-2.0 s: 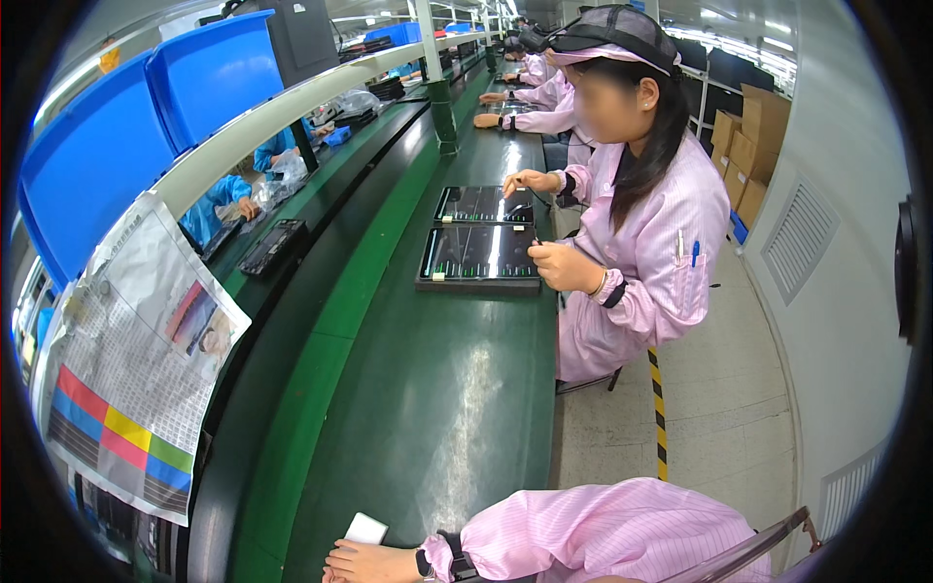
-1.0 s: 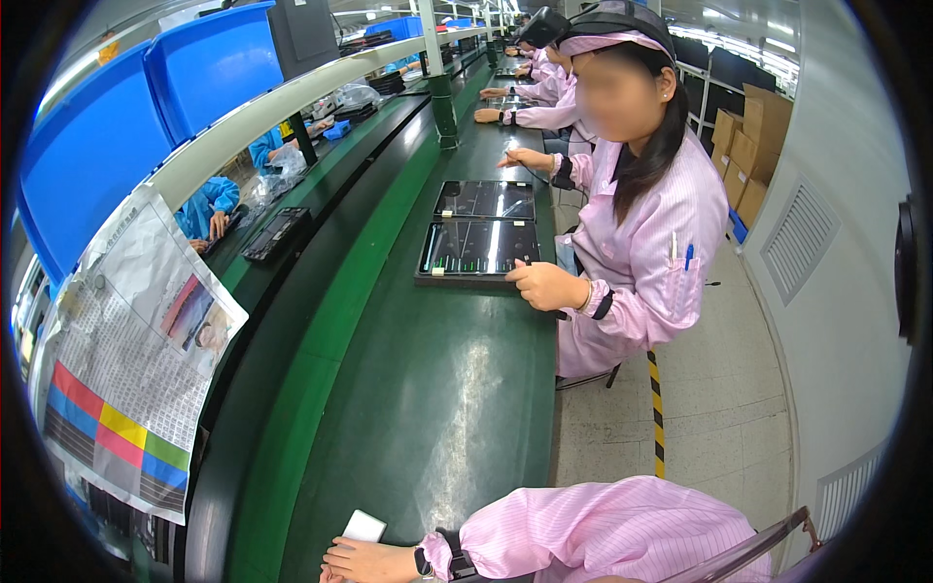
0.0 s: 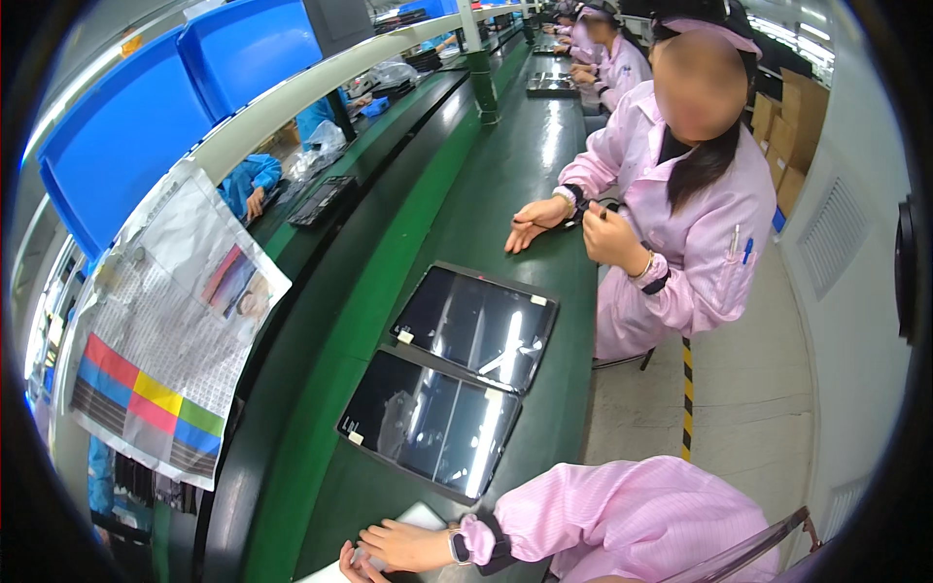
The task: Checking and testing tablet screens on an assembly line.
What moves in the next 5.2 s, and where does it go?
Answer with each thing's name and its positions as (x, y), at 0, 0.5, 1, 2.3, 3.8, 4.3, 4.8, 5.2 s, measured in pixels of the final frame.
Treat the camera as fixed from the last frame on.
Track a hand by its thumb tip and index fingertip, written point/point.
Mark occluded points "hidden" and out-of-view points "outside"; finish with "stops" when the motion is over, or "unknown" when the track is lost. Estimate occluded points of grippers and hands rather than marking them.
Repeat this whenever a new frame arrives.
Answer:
black tablet: (429, 423) (429, 423) (429, 423) outside outside stops
black tablet: (474, 325) (474, 325) (474, 325) (451, 511) (443, 492) stops
black tray: (453, 373) (453, 373) (448, 396) (422, 551) (416, 544) stops
white foam strip: (372, 554) outside (332, 561) hidden outside outside outside outside
left hand: (369, 569)/(359, 560) (383, 579)/(341, 573) (377, 572)/(349, 561) unknown
right hand: (387, 579)/(371, 557) (456, 444)/(441, 420) (474, 306)/(477, 300) (462, 453)/(443, 425) (473, 441)/(451, 424) (461, 462)/(442, 422) (436, 504)/(406, 467) (434, 507)/(406, 470)

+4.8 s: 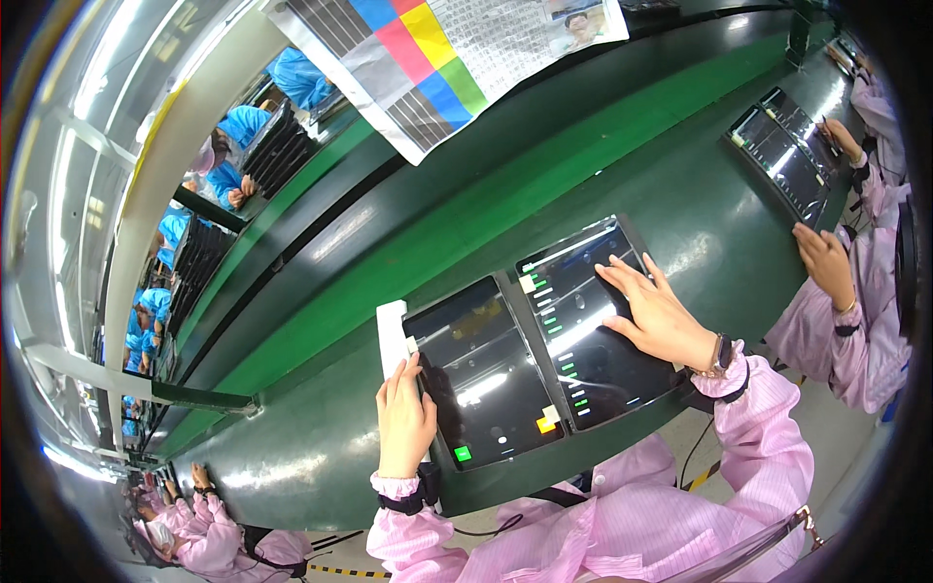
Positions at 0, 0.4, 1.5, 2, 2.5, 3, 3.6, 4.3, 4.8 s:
black tablet: (483, 373) (483, 373) (483, 373) (483, 373) hidden hidden (589, 413) (560, 393) (556, 399)
right hand: (607, 324)/(609, 271) (601, 326)/(604, 274) (527, 432)/(532, 392) (534, 438)/(529, 397) (530, 414)/(529, 362) (613, 347)/(626, 277) (636, 367)/(660, 314) (616, 342)/(595, 321) (620, 340)/(560, 326)

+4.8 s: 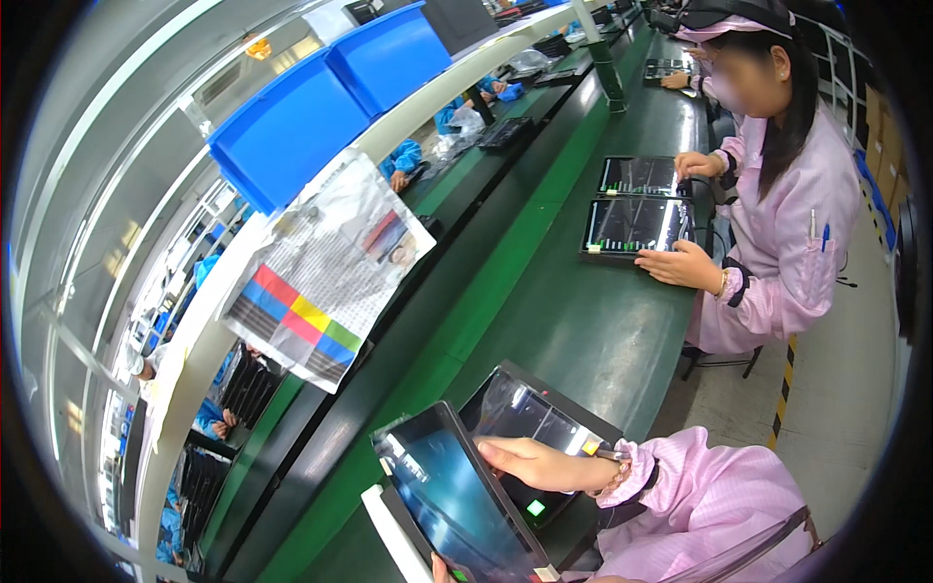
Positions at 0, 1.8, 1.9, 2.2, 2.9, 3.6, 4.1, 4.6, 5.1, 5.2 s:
black tablet: (464, 503) (355, 353) (355, 353) (350, 358) (353, 359) (380, 373) (398, 366) (414, 344) (396, 372) (395, 379)
right hand: (482, 452)/(452, 459) (384, 277)/(363, 300) (383, 277)/(362, 301) (376, 283)/(358, 305) (380, 282)/(361, 305) (437, 302)/(409, 312) (464, 283)/(441, 306) (496, 264)/(464, 280) (481, 296)/(444, 316) (475, 303)/(439, 318)

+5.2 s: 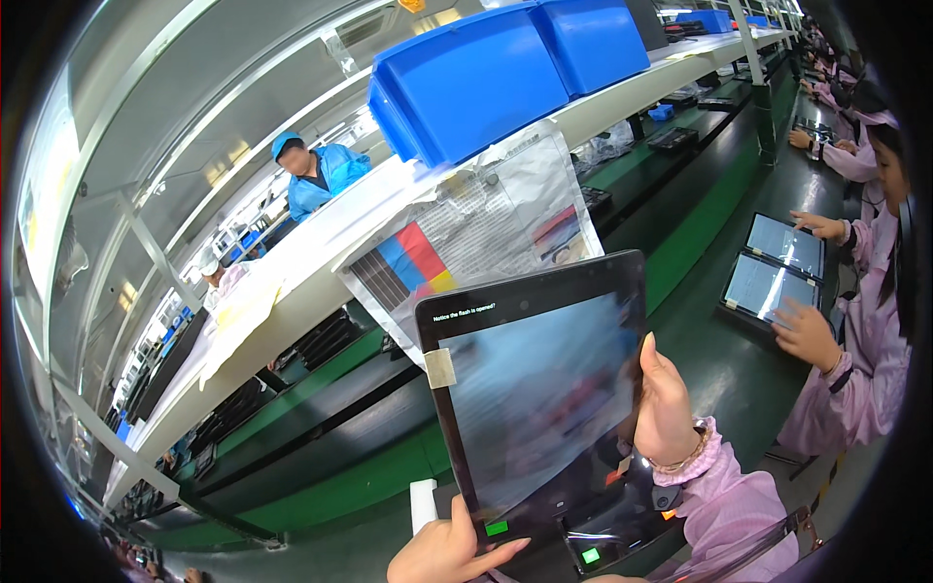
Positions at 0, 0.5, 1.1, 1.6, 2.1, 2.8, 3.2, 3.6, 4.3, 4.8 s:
black tablet: (534, 398) (522, 408) (523, 406) (523, 406) (508, 430) (505, 426) (487, 480) (465, 537) (501, 528) (501, 528)
white foam strip: (424, 517) (424, 517) (424, 517) (424, 517) (424, 517) (424, 517) (426, 534) (427, 544) (428, 557) (440, 550)
left hand: (523, 553)/(465, 482) (515, 560)/(457, 494) (512, 557)/(462, 492) (512, 558)/(467, 501) (491, 524)/(447, 454) (435, 451)/(437, 427) (427, 541)/(448, 520) (413, 574)/(434, 564) (437, 579)/(418, 557) (472, 576)/(447, 541)
right hand: (651, 341)/(606, 345) (641, 343)/(593, 347) (640, 343)/(595, 346) (642, 344)/(593, 349) (608, 361)/(563, 373) (592, 359)/(558, 377) (556, 393)/(532, 359) (668, 304)/(648, 261) (706, 288)/(684, 274) (732, 349)/(713, 349)

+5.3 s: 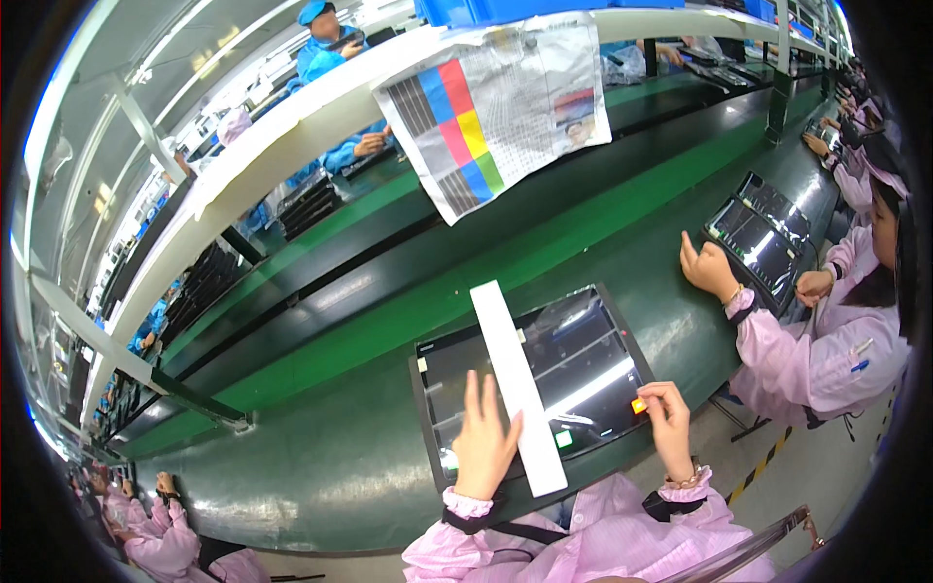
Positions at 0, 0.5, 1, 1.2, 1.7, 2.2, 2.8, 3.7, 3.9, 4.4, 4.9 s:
black tablet: (582, 370) (582, 370) (582, 370) (580, 368) (598, 355) (614, 352) (603, 366) (547, 359) (542, 373) (565, 398) (534, 346)
left hand: (519, 417)/(486, 382) (452, 482)/(404, 465) (461, 489)/(454, 465) (459, 487)/(431, 461) (458, 485)/(429, 459) (465, 479)/(438, 460) (466, 479)/(436, 449) (477, 445)/(516, 421) (466, 461)/(493, 436) (482, 469)/(515, 453) (497, 452)/(472, 419)
right hand: (651, 404)/(645, 400) (576, 456)/(573, 422) (570, 461)/(566, 421) (575, 458)/(569, 421) (623, 437)/(639, 381) (672, 330)/(665, 339) (649, 352)/(648, 347) (630, 404)/(628, 375) (629, 392)/(625, 356) (654, 341)/(662, 297) (628, 321)/(573, 333)

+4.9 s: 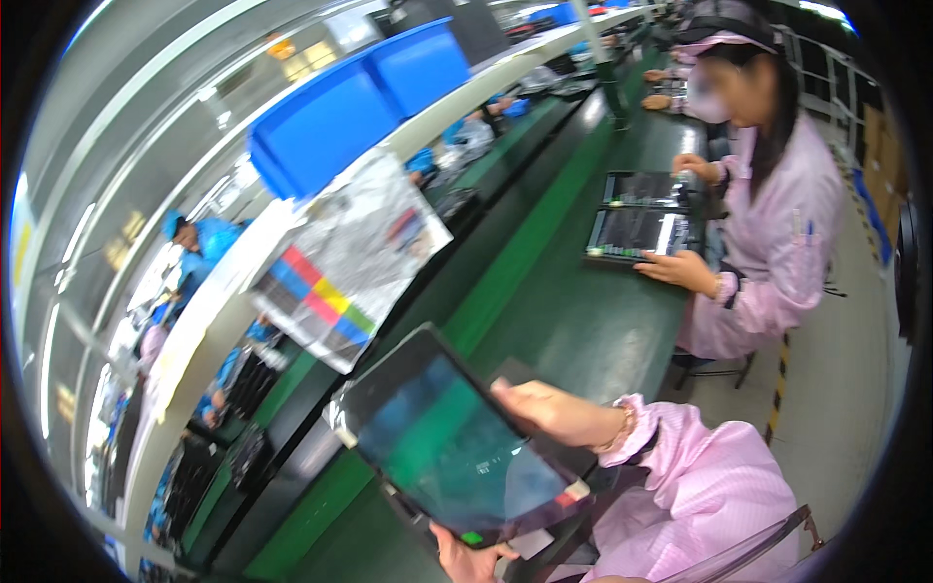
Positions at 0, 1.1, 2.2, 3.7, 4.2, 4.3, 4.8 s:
black tablet: (456, 440) (376, 353) (375, 351) (401, 336) (393, 358) (391, 360) (386, 370)
left hand: (478, 534)/(452, 517) (424, 468)/(343, 439) (412, 442)/(331, 410) (414, 425)/(388, 401) (334, 394)/(355, 380) (333, 394)/(358, 384) (424, 472)/(399, 461)
right hand: (498, 393)/(466, 421) (437, 284)/(399, 313) (426, 289)/(397, 305) (453, 270)/(428, 285) (432, 292)/(413, 307) (429, 296)/(410, 311) (437, 299)/(414, 313)

